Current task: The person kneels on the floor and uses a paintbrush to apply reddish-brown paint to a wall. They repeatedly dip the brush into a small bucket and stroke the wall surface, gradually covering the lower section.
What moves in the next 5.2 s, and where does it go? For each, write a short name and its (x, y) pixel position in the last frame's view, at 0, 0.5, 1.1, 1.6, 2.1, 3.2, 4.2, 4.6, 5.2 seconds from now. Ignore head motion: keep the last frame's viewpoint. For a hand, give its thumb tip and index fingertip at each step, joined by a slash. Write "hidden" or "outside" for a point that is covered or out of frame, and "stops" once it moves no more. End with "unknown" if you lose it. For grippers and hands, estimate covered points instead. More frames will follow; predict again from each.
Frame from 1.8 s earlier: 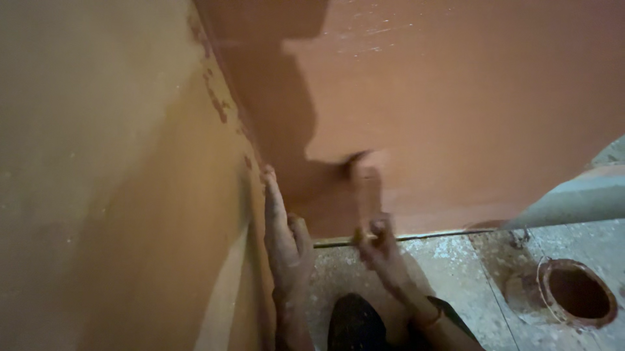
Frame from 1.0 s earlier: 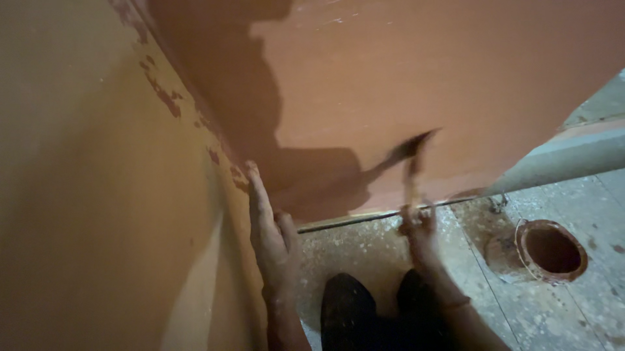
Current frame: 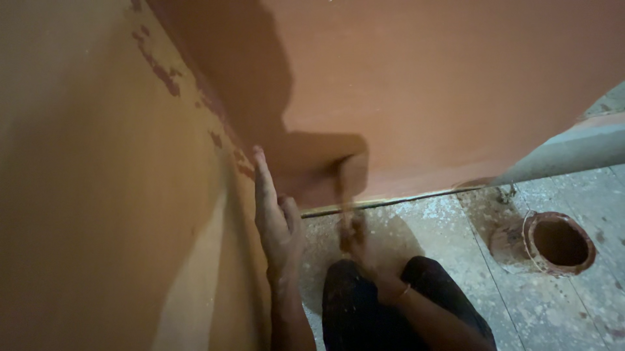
wide paintbrush with wooden handle: (350, 193) (451, 172) (373, 193) (401, 148) (485, 117) (576, 230) outside outside (355, 211)
left hand: (280, 197)/(253, 151) (275, 196)/(246, 150) (299, 181)/(265, 137) (313, 156)/(277, 120) (327, 155)/(294, 115) (520, 254)/(537, 220) (505, 248)/(512, 211) (382, 230)/(371, 199) (288, 214)/(260, 189)
right hand: (352, 228)/(352, 216) (446, 206)/(453, 194) (390, 206)/(383, 202) (408, 194)/(410, 189) (508, 167)/(507, 151) (573, 232)/(576, 233) outside outside (378, 234)/(371, 223)

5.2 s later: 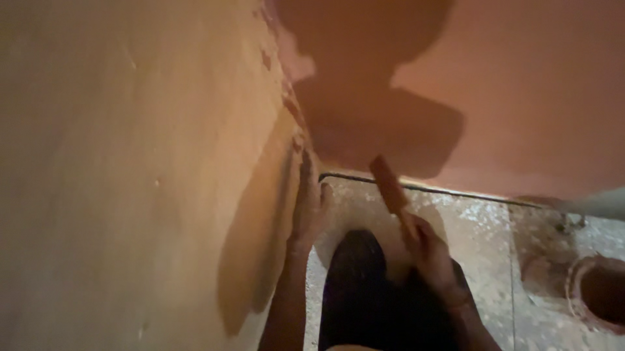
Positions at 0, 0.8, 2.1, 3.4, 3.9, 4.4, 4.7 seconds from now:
wide paintbrush with wooden handle: (394, 200) (351, 164) (325, 161) (448, 181) (377, 163) (380, 163) (470, 185)
left hand: (327, 183)/(307, 150) (301, 152)/(280, 110) (310, 154)/(288, 120) (323, 161)/(305, 122) stops
right hand: (410, 231)/(406, 217) (357, 194)/(363, 179) (339, 189)/(345, 177) (422, 198)/(429, 199) (375, 193)/(376, 185) (387, 190)/(384, 187) (431, 206)/(449, 205)

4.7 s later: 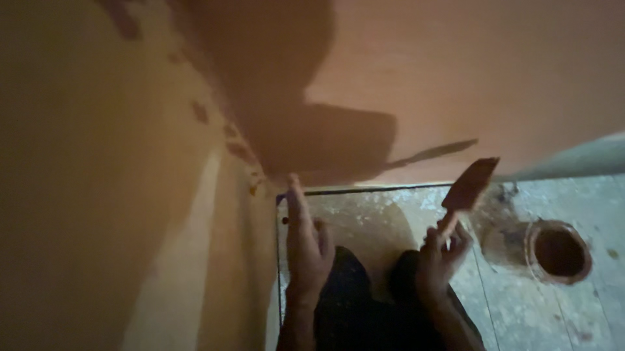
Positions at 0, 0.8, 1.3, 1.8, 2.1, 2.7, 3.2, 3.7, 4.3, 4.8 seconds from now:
wide paintbrush with wooden handle: (462, 198) (443, 213) (313, 220) (325, 209) (320, 217) (414, 212) (338, 208) (432, 198) (495, 211) (596, 243)
left hand: (318, 221)/(292, 182) (311, 221)/(284, 187) (313, 217)/(289, 186) (310, 218)/(284, 189) (309, 219)/(285, 189) (311, 220)/(286, 190) (324, 221)/(302, 193) (339, 219)/(316, 188) (391, 218)/(376, 179) (521, 266)/(531, 229)
right hand: (430, 228)/(446, 221) (415, 233)/(428, 228) (326, 240)/(330, 227) (335, 239)/(339, 229) (332, 239)/(335, 233) (395, 223)/(398, 226) (353, 230)/(356, 219) (427, 212)/(425, 218) (496, 235)/(497, 233) (608, 259)/(611, 257)

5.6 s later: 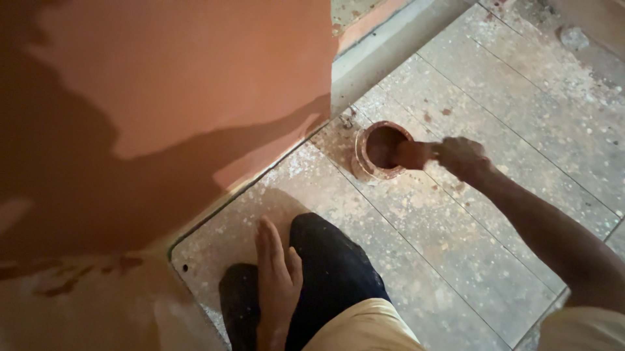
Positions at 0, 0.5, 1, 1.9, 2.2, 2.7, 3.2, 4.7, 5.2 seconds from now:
wide paintbrush with wooden handle: (421, 154) (403, 153) (270, 180) (257, 183) (313, 136) (236, 159) (234, 161) (363, 104) (241, 176)
left hand: (292, 249)/(267, 222) (230, 225)/(194, 206) (210, 222)/(156, 214) (185, 227)/(124, 222) (174, 235)/(109, 229) (155, 239)/(81, 236) (161, 233)/(92, 225) (173, 225)/(115, 207) (167, 233)/(105, 212)
right hand: (440, 163)/(441, 158) (415, 177)/(418, 168) (296, 195)/(294, 184) (270, 198)/(271, 191) (313, 160)/(316, 158) (258, 175)/(254, 161) (264, 179)/(259, 170) (355, 130)/(362, 120) (279, 184)/(273, 172)

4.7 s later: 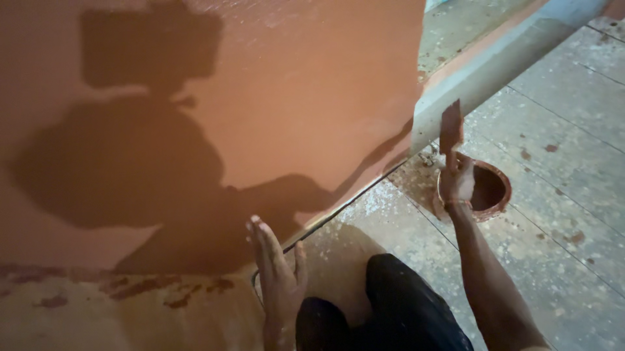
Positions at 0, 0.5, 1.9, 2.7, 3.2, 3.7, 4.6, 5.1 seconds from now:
wide paintbrush with wooden handle: (451, 139) (333, 206) hidden (607, 288) outside (534, 253) (381, 269) (367, 272)
small paint bucket with wire handle: (478, 189) (478, 189) (478, 189) (478, 189) (511, 168) (409, 197) (317, 298) (293, 308)
left hand: (299, 245)/(261, 225) (298, 251)/(256, 228) (363, 274)/(312, 252) (472, 180)/(464, 179) (483, 147)/(477, 162) (378, 173)/(387, 184) (301, 286)/(303, 282) (300, 331)/(287, 330)
right hand: (442, 164)/(449, 155) (370, 215)/(364, 203) outside (604, 306)/(595, 304) (620, 317)/(623, 325) (536, 279)/(542, 278) (412, 276)/(405, 265) (400, 278)/(391, 266)

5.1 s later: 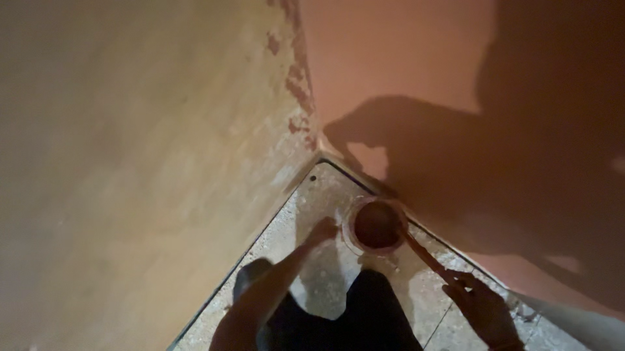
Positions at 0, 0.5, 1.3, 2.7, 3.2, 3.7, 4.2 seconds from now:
wide paintbrush with wooden handle: (432, 261) (413, 201) (377, 188) (409, 207) (434, 186) (293, 191) (133, 206)
left hand: (342, 226)/(334, 216) (195, 228)/(184, 207) (193, 236)/(185, 222) (157, 274)/(95, 239) (122, 270)/(98, 231) (89, 307)/outside outside
right hand: (450, 294)/(452, 281) (423, 201)/(435, 193) (379, 183)/(378, 181) (420, 199)/(415, 187) (488, 212)/(476, 202) (363, 214)/(350, 204) (176, 240)/(158, 235)

